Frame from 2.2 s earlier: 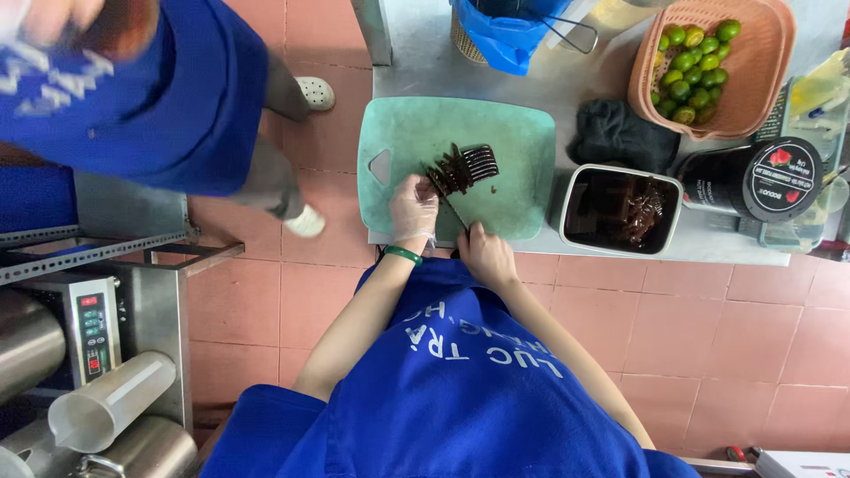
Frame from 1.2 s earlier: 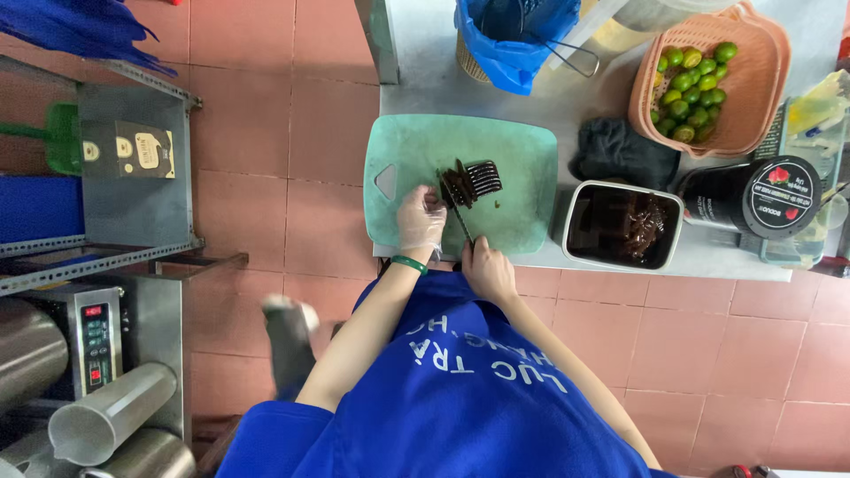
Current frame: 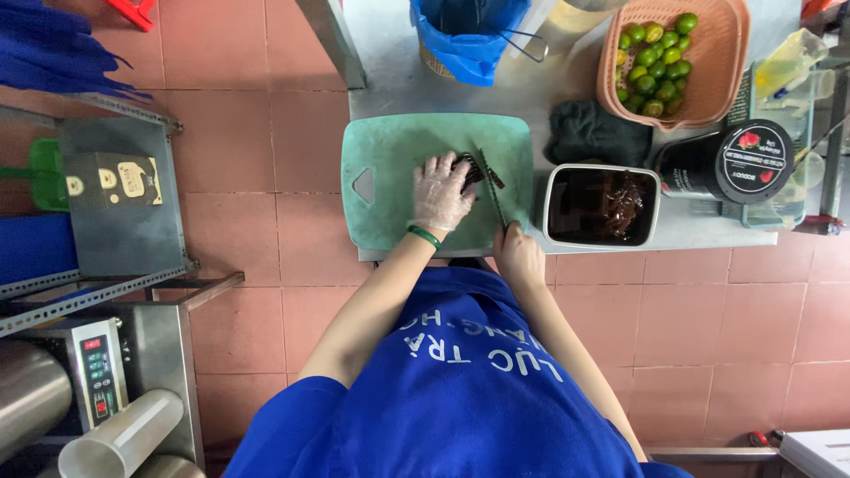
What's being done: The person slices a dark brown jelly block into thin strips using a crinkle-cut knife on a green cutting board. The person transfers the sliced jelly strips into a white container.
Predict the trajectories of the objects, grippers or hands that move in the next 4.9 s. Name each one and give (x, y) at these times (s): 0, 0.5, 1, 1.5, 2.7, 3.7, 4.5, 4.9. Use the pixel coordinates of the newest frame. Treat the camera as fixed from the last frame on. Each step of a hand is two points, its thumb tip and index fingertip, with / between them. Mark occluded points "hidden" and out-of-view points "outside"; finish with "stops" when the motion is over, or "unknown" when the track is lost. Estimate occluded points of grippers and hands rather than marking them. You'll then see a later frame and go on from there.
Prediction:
crinkle-cut knife with black handle: (494, 198) (486, 195) (482, 197) (489, 196) (474, 200) (489, 198) (470, 205) (484, 186)
left hand: (472, 192)/(467, 162) (461, 197)/(463, 173) (462, 189)/(457, 173) (472, 190)/(465, 176) (463, 193)/(455, 177) (459, 197)/(462, 184) (453, 183)/(449, 176) (447, 194)/(420, 159)
right hand: (498, 227)/(510, 238) (491, 225)/(503, 232) (486, 228)/(499, 236) (490, 229)/(500, 239) (479, 227)/(491, 236) (490, 227)/(500, 234) (477, 234)/(488, 244) (486, 215)/(499, 222)

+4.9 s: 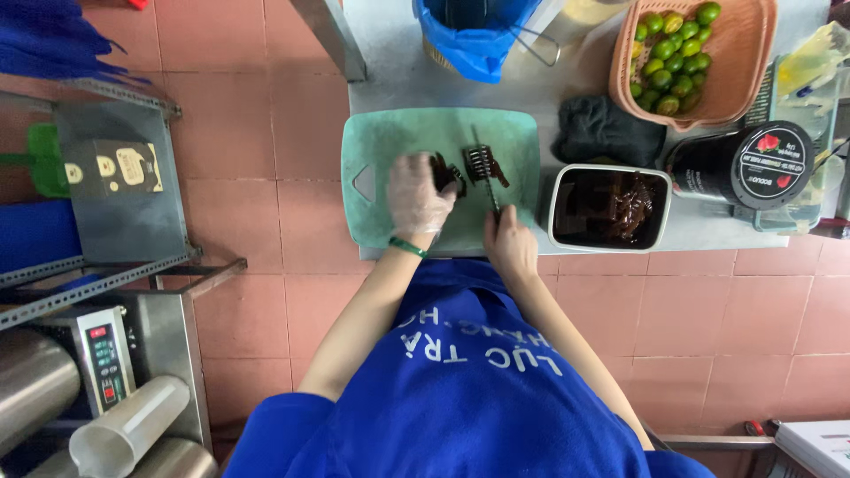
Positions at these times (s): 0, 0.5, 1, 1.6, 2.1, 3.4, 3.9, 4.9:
crinkle-cut knife with black handle: (489, 182) (492, 185) (520, 185) (473, 183) (473, 187) (609, 233) (593, 229) (489, 205)
dark brown jelly strips: (465, 169) (476, 165) (465, 165) (463, 160) (461, 163) (602, 207) (571, 230) (462, 193)
left hand: (450, 190)/(424, 153) (467, 183)/(452, 153) (463, 199)/(417, 142) (474, 178)/(451, 145) (472, 179)/(453, 155) (598, 230)/(597, 183) (489, 151)/(495, 138) (459, 214)/(443, 156)
right hand: (490, 212)/(503, 220) (493, 216)/(505, 228) (511, 217)/(525, 230) (478, 212)/(492, 222) (479, 221)/(496, 231) (601, 267)/(612, 288) (587, 270)/(595, 281) (488, 242)/(505, 226)

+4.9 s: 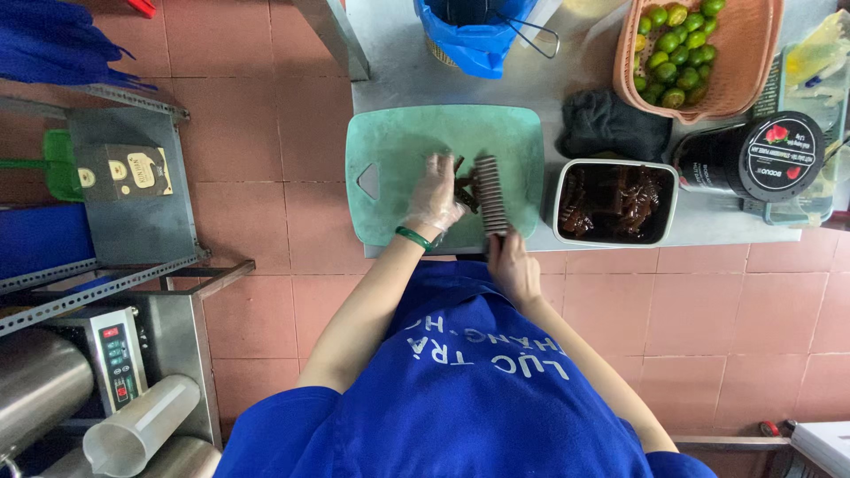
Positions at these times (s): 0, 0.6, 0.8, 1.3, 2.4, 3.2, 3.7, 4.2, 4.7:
crinkle-cut knife with black handle: (491, 202) (465, 197) (478, 193) (606, 219) (704, 239) (694, 234) (691, 233) (710, 227) (689, 214)
dark brown jelly strips: (465, 190) (457, 175) (469, 172) (592, 198) hidden hidden hidden hidden hidden
dark brown jelly block: hidden hidden hidden hidden (637, 203) (651, 209) (662, 206) (676, 201) (582, 196)
left hand: (463, 211)/(444, 154) (455, 189)/(449, 156) (470, 188)/(462, 150) (585, 213)/(597, 170) (622, 217)/(635, 167) (648, 231)/(652, 181) (655, 226)/(660, 181) (682, 230)/(670, 175) (591, 226)/(587, 170)
right hand: (492, 238)/(509, 222) (470, 230)/(485, 206) (482, 234)/(500, 210) (600, 259)/(616, 241) (690, 282)/(708, 269) (709, 282)/(717, 262) (702, 279)/(707, 259) (716, 275)/(723, 255) (693, 263)/(702, 241)

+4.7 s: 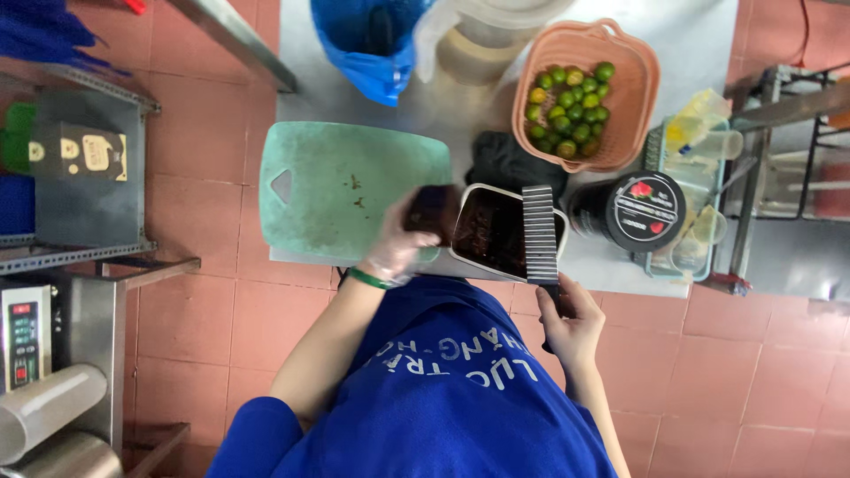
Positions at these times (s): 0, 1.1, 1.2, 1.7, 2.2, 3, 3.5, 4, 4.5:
crinkle-cut knife with black handle: (541, 246) (371, 214) (363, 204) (350, 208) (356, 204) (357, 207) (356, 197) (353, 206) (357, 197)
dark brown jelly block: (432, 214) (344, 203) (340, 197) (338, 192) (342, 193) (351, 184) stops
left hand: (433, 242)/(441, 192) (346, 225)/(333, 190) (339, 219)/(329, 183) (338, 212)/(324, 176) (343, 211)/(330, 177) (341, 208)/(329, 173) (344, 213)/(330, 176) (345, 211)/(329, 175) (342, 206)/(331, 176)
right hand: (540, 292)/(551, 273) (375, 251)/(386, 245) (367, 241)/(380, 235) (358, 246)/(373, 245) (365, 239)/(378, 239) (369, 245)/(381, 245) (366, 229)/(379, 230) (367, 244)/(378, 244) (365, 231)/(378, 231)

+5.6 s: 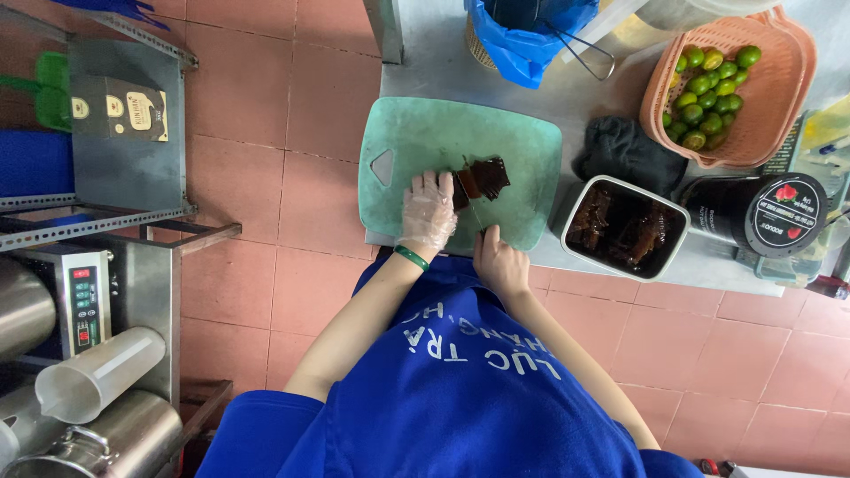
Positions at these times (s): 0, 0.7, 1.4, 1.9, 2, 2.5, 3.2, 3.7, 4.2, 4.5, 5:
crinkle-cut knife with black handle: (473, 204) (475, 218) (482, 189) (473, 216) (470, 209) (472, 185) (469, 206) (467, 188) (473, 216) (461, 200) (470, 201)
right hand: (478, 236)/(492, 240) (485, 253)/(500, 259) (490, 227)/(503, 233) (485, 251)/(499, 257) (483, 246)/(498, 253) (482, 221)/(495, 224) (481, 245)/(496, 250) (478, 223)/(492, 227) (484, 253)/(499, 257) (474, 236)/(488, 240) (483, 241)/(497, 247)

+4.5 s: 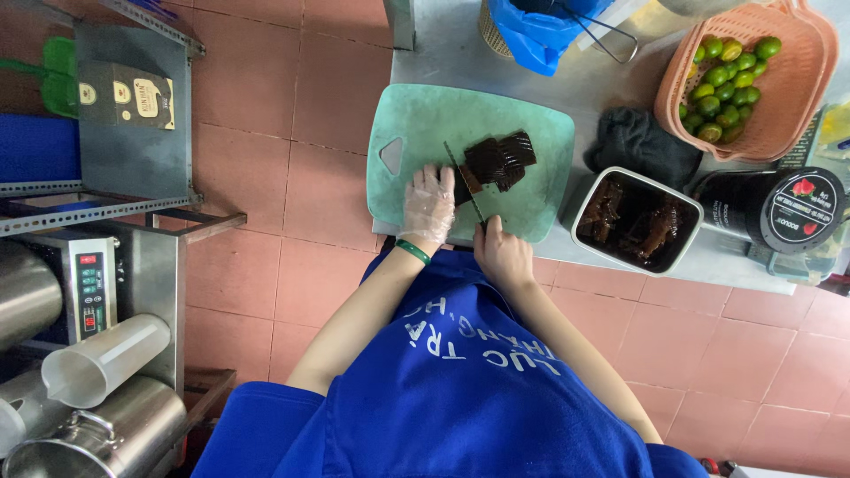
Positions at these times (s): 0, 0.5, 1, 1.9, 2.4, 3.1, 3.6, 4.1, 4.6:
crinkle-cut knife with black handle: (467, 191) (476, 192) (476, 209) (475, 213) (463, 186) (471, 214) (469, 185) (470, 215) (460, 194)
right hand: (479, 228)/(494, 232) (489, 233)/(502, 240) (488, 244)/(503, 252) (487, 245)/(503, 252) (474, 221)/(489, 224) (480, 241)/(496, 247) (480, 222)/(495, 227) (480, 246)/(496, 252) (470, 217)/(484, 221)

